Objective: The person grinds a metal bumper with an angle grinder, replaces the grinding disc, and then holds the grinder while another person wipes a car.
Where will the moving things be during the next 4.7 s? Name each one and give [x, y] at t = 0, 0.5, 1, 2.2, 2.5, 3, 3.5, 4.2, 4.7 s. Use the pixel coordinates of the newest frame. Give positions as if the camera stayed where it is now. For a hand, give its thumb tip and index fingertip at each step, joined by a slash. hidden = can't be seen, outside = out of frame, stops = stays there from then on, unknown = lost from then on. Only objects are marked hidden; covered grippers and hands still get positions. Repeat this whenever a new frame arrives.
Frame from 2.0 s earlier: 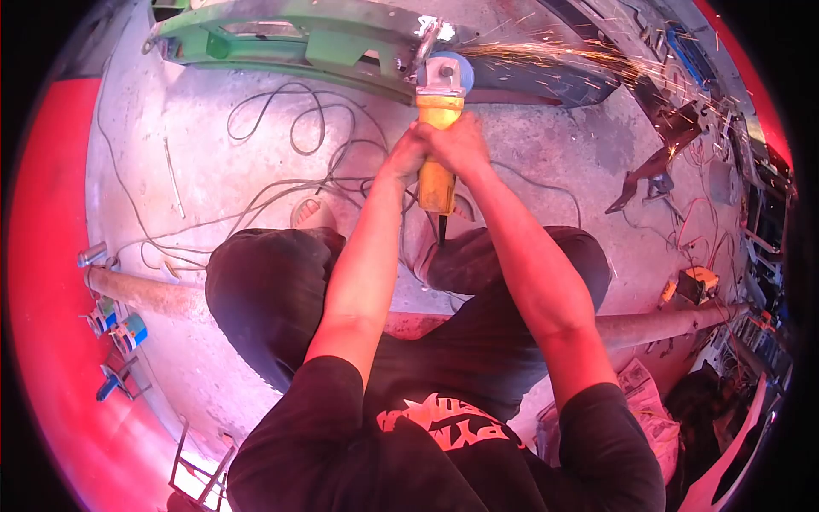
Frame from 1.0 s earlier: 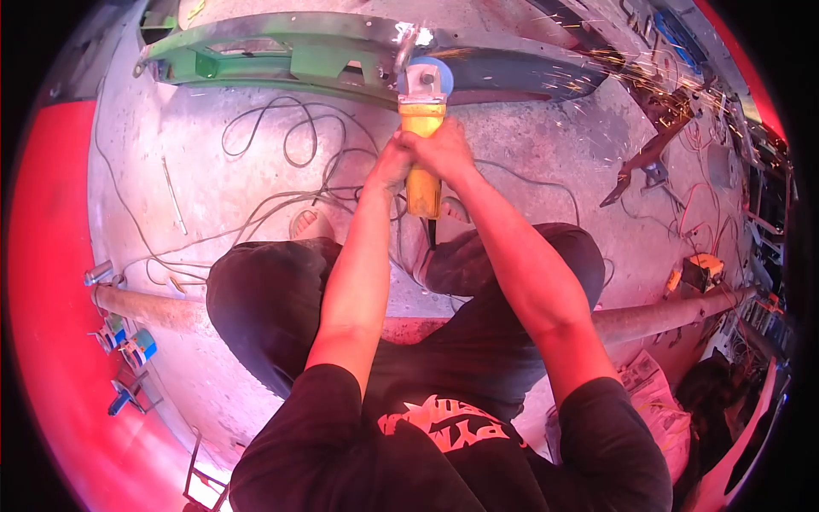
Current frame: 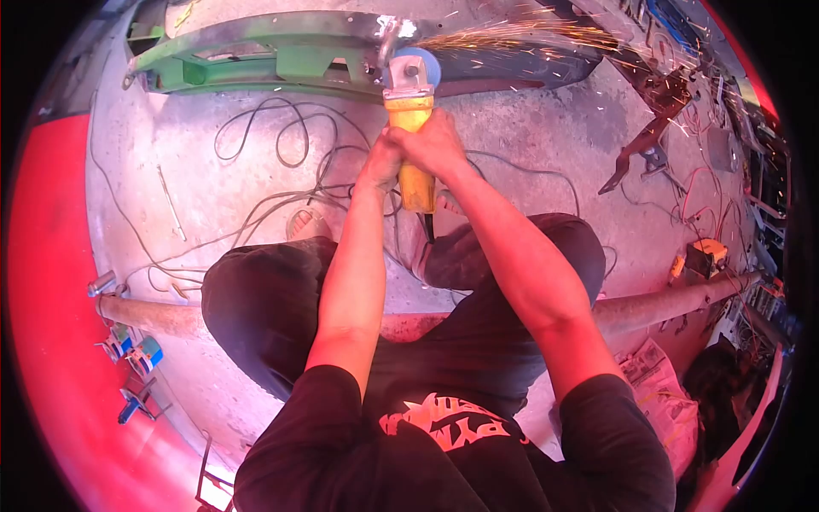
blue flap disc: [415, 72] [416, 70] [415, 69] [409, 77] [407, 76] [402, 77] [398, 77] [403, 76] [407, 77]
left hand: [417, 137]/[423, 122] [419, 136]/[424, 120] [419, 134]/[427, 124] [414, 142]/[416, 128] [416, 141]/[415, 128] [414, 145]/[406, 120] [411, 144]/[407, 125] [415, 139]/[413, 124] [418, 139]/[414, 120]
right hand: [396, 130]/[417, 126] [390, 133]/[430, 119] [389, 133]/[432, 120] [382, 136]/[407, 123] [387, 136]/[399, 125] [380, 143]/[407, 120] stops

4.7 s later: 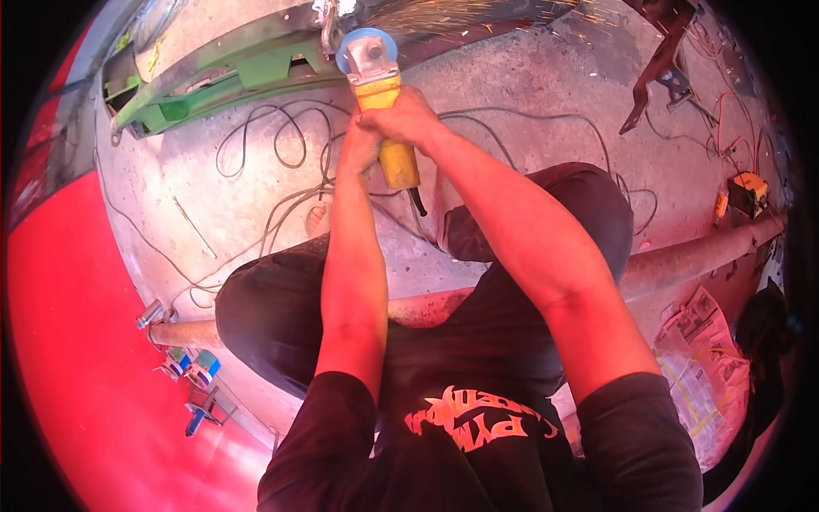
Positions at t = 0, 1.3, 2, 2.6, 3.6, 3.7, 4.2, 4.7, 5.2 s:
yellow angle grinder: [386, 120] [385, 121] [384, 121] [381, 118] [333, 113] [328, 113] [343, 120] [367, 151] [369, 168]
blue flap disc: [367, 52] [367, 51] [367, 54] [357, 52] [317, 65] [312, 65] [323, 64] [341, 93] [317, 41]
left hand: [395, 114]/[389, 94] [395, 113]/[385, 92] [392, 111]/[389, 93] [395, 119]/[380, 93] [343, 139]/[336, 107] [341, 137]/[334, 105] [352, 138]/[348, 108] [392, 158]/[386, 131] [411, 181]/[414, 110]
right hand: [360, 122]/[392, 99] [359, 122]/[391, 100] [357, 121]/[387, 99] [356, 121]/[364, 110] [321, 128]/[332, 111] [317, 129]/[327, 113] [326, 127]/[338, 109] [343, 148]/[364, 142] [345, 298]/[394, 208]

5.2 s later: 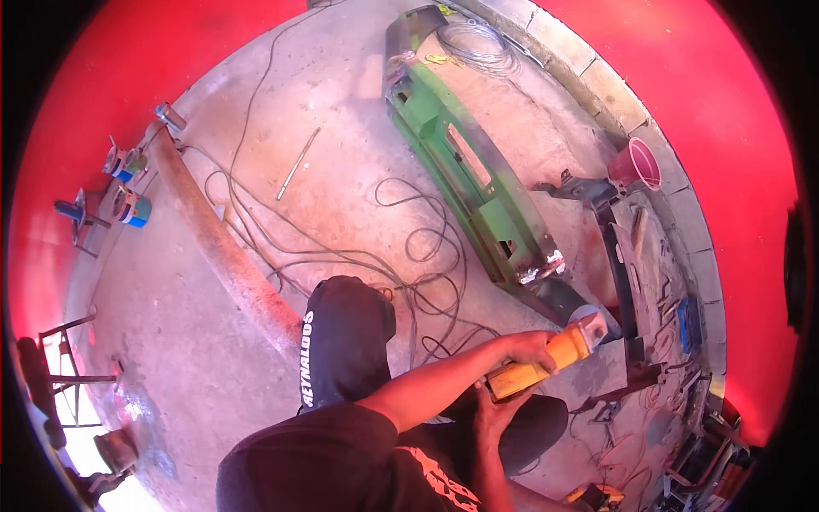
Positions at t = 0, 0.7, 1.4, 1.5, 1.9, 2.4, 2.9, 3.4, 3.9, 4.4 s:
yellow angle grinder: [548, 358] [529, 343] [539, 373] [534, 375] [531, 359] [576, 373] [679, 430] [682, 500] outside outside
blue flap disc: [586, 323] [571, 292] [580, 338] [576, 339] [561, 322] [600, 337] [693, 394] [695, 477] outside outside
left hand: [554, 374]/[562, 354] [538, 360]/[544, 337] [537, 389]/[545, 364] [537, 391]/[544, 366] [539, 373]/[539, 349] [583, 389]/[575, 365] [679, 449]/[673, 423] outside/[685, 493] outside outside/[653, 511]
right hand: [484, 384]/[540, 376] [466, 391]/[517, 364] [506, 407]/[534, 385] [508, 402]/[526, 383] [524, 372]/[523, 367] [572, 418]/[551, 407] [669, 492]/[639, 485] [692, 497]/[650, 510] outside outside

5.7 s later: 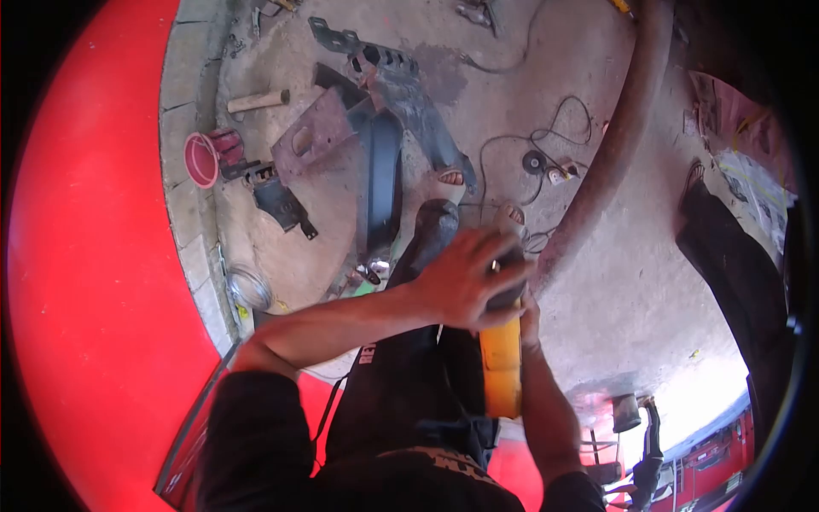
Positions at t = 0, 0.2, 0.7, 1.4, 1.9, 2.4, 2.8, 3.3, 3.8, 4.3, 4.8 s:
yellow angle grinder: [500, 339] [488, 320] [490, 307] [499, 303] [529, 269] [526, 273] [545, 271] [551, 268] [550, 267] [540, 268] [518, 269]
blue flap disc: [504, 271] [486, 248] [478, 239] [479, 246] [522, 213] [542, 205] stops
black grinding disc: [534, 161] [534, 161] [534, 161] [534, 161] [534, 161] [534, 161] [533, 163] [538, 192] [559, 225] [548, 225] [528, 223]
small metal lock nut: [497, 253] [484, 249] [479, 235] [487, 241] hidden hidden hidden hidden [552, 242] [540, 249] [541, 224]
left hand: [516, 304]/[536, 263] [502, 267]/[488, 210] [459, 251]/[476, 222] [482, 239]/[486, 220] [520, 200]/[520, 195] [536, 198]/[536, 196] [533, 161]/[528, 147] [530, 198]/[526, 196] [553, 229]/[552, 232] [544, 236]/[542, 238] [534, 222]/[540, 215]
right hand: [528, 286]/[497, 267] [523, 264]/[477, 263] [521, 252]/[474, 256] [525, 256]/[486, 261] [552, 244]/[530, 244] [545, 254]/[527, 248] [563, 256]/[544, 247] [573, 253]/[556, 241] [575, 244]/[557, 229] [568, 242]/[547, 224] [546, 235]/[518, 222]

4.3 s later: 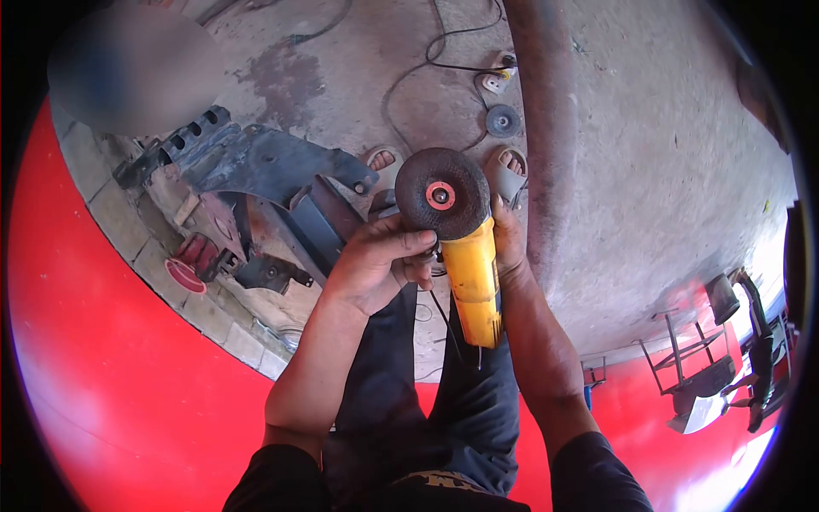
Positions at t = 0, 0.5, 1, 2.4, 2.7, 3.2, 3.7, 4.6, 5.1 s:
yellow angle grinder: [470, 266] [426, 290] [419, 307] [423, 340] outside outside outside hidden hidden
black grinding disc: [442, 195] [382, 227] [373, 248] [363, 290] outside hidden hidden hidden hidden
small metal lock nut: [430, 253] [370, 238] [353, 263] [327, 319] outside hidden hidden hidden hidden
left hand: [422, 230]/[429, 230] [358, 242]/[355, 227] [349, 269]/[355, 255] [322, 336]/[318, 327] outside unknown
right hand: [500, 195]/[455, 184] [445, 214]/[397, 216] [439, 236]/[395, 231] [443, 268]/[395, 256] outside/[383, 469] unknown

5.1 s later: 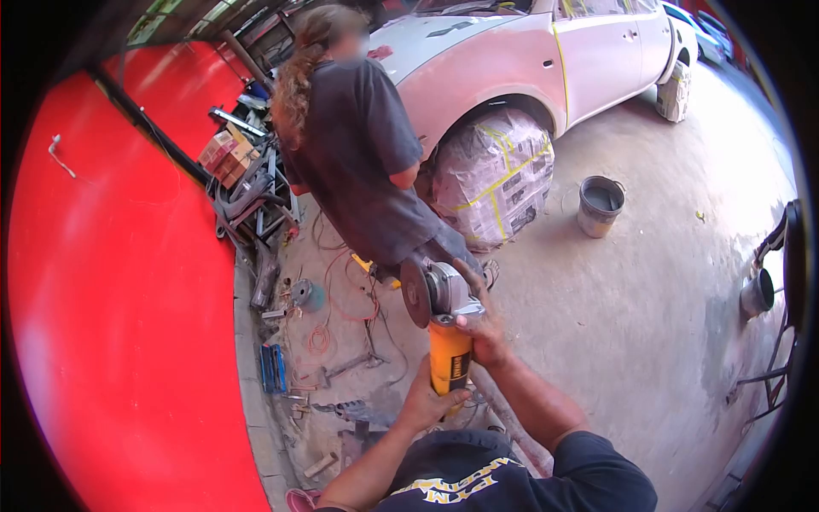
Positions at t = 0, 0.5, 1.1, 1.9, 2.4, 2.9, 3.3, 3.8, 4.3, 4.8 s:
yellow angle grinder: [449, 339] [387, 404] [390, 489] [396, 509] outside outside outside [417, 497] [489, 462] [522, 415]
black grinding disc: [416, 291] [392, 364] hidden hidden hidden hidden hidden hidden hidden hidden
left hand: [470, 392]/[445, 352] [394, 425]/[386, 410] [391, 494]/[391, 493] outside outside outside outside [415, 503]/[419, 500] [487, 456]/[489, 455] [521, 410]/[525, 414]
right hand: [456, 321]/[457, 262] [485, 389]/[497, 376] [540, 393]/[547, 392] [530, 448]/[537, 448] outside outside outside/[272, 497] [604, 432]/[606, 432] [639, 345]/[637, 344] [661, 379]/[658, 382]

